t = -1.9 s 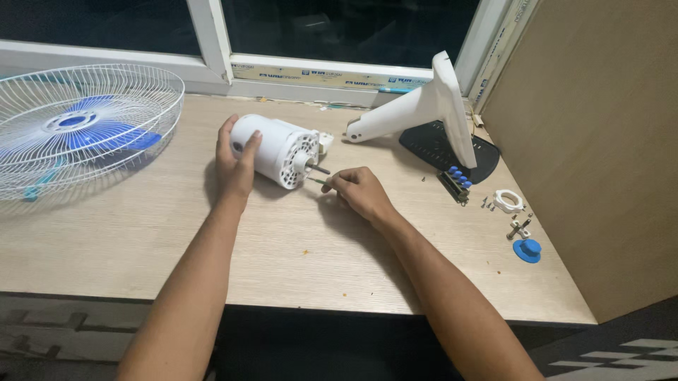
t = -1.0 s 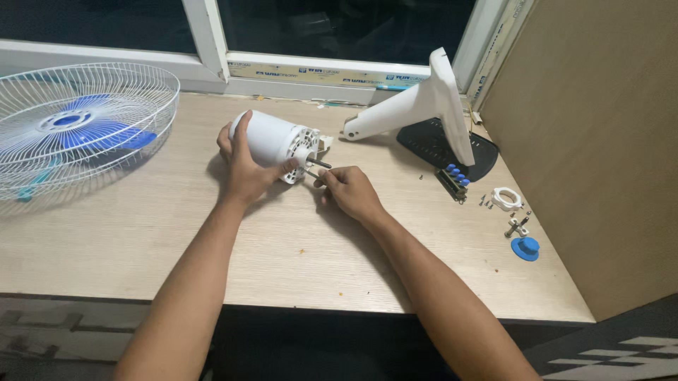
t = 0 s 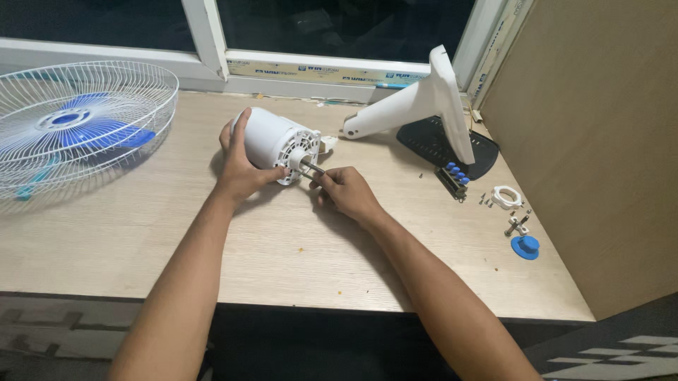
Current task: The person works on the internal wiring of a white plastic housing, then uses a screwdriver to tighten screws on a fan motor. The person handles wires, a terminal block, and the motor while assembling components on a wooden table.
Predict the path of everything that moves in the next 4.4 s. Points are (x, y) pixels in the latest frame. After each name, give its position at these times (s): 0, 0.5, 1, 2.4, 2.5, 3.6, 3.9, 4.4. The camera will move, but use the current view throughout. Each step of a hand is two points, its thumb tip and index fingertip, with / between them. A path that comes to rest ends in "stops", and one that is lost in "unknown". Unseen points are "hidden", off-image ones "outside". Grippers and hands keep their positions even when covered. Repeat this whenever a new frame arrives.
green-handled screwdriver: (316, 180) (313, 180) (321, 183) (321, 174) (320, 177) (325, 180) (308, 191) (305, 190)
left hand: (287, 176)/(247, 109) (286, 177)/(250, 109) (289, 178)/(250, 109) (286, 158)/(250, 117) (286, 156)/(250, 120) (297, 184)/(247, 131) (286, 168)/(249, 124) (286, 160)/(251, 125)
right hand: (316, 175)/(311, 189) (313, 181)/(310, 189) (312, 184)/(314, 178) (324, 170)/(317, 174) (320, 170)/(317, 174) (315, 184)/(314, 176) (297, 193)/(295, 184) (297, 194)/(294, 182)

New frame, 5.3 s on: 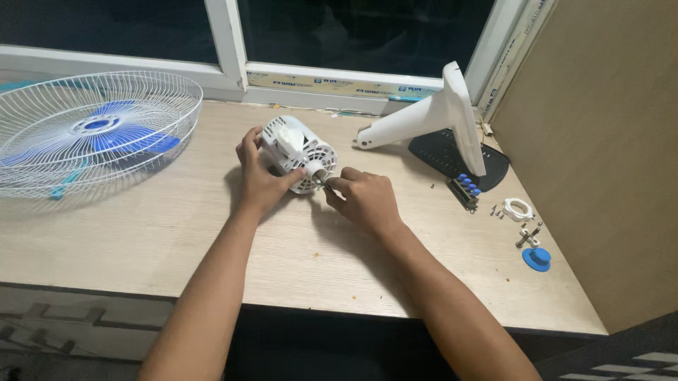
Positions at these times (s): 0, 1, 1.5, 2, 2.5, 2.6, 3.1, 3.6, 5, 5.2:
green-handled screwdriver: (333, 188) (342, 170) (340, 173) (341, 173) (347, 176) (348, 176) (348, 177) (348, 178) (344, 173) (349, 177)
right hand: (327, 192)/(329, 187) (345, 167)/(342, 174) (347, 166)/(339, 187) (344, 165)/(337, 185) (341, 171)/(340, 175) (341, 171)/(340, 175) (338, 172)/(339, 170) (336, 173)/(337, 171) (341, 168)/(338, 174) (338, 171)/(338, 168)

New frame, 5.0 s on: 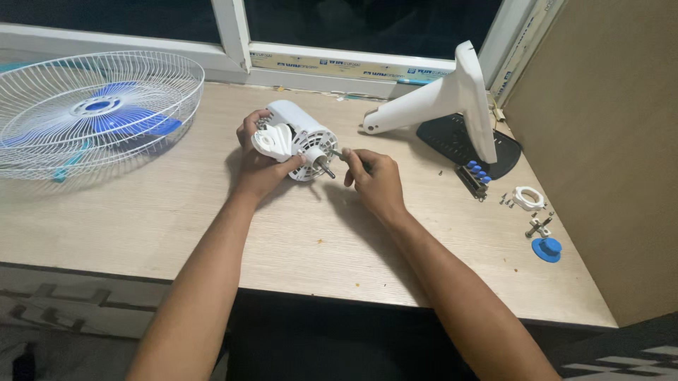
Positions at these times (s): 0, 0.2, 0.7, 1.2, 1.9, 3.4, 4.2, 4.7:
right hand: (345, 154)/(342, 160) (343, 157)/(342, 153) (339, 164)/(336, 153) (335, 164)/(339, 157) (339, 158)/(337, 156) (348, 171)/(335, 150) (342, 161)/(344, 152) (342, 161)/(340, 150)

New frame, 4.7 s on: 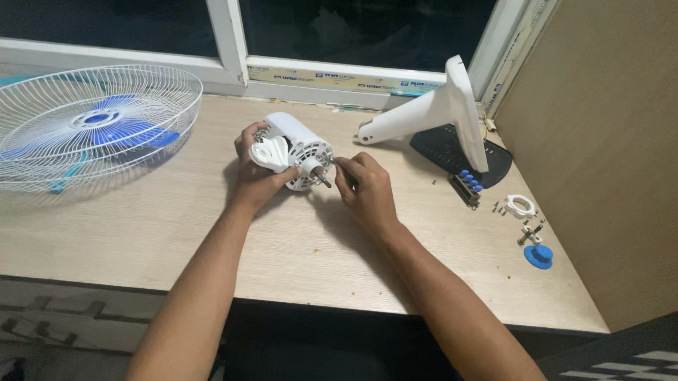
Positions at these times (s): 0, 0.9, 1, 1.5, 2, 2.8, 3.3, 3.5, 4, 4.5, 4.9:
green-handled screwdriver: (345, 173) (339, 168) (340, 170) (338, 164) (344, 168) (347, 168) (348, 162) (346, 164) (348, 165) (342, 156) (342, 157)
right hand: (337, 170)/(335, 160) (335, 172)/(333, 157) (333, 171)/(334, 162) (336, 171)/(330, 161) (333, 172)/(337, 157) (339, 170)/(336, 160) (339, 169)/(342, 147) (334, 166)/(339, 154) (341, 162)/(341, 156) (334, 165)/(337, 148) (336, 164)/(341, 148)

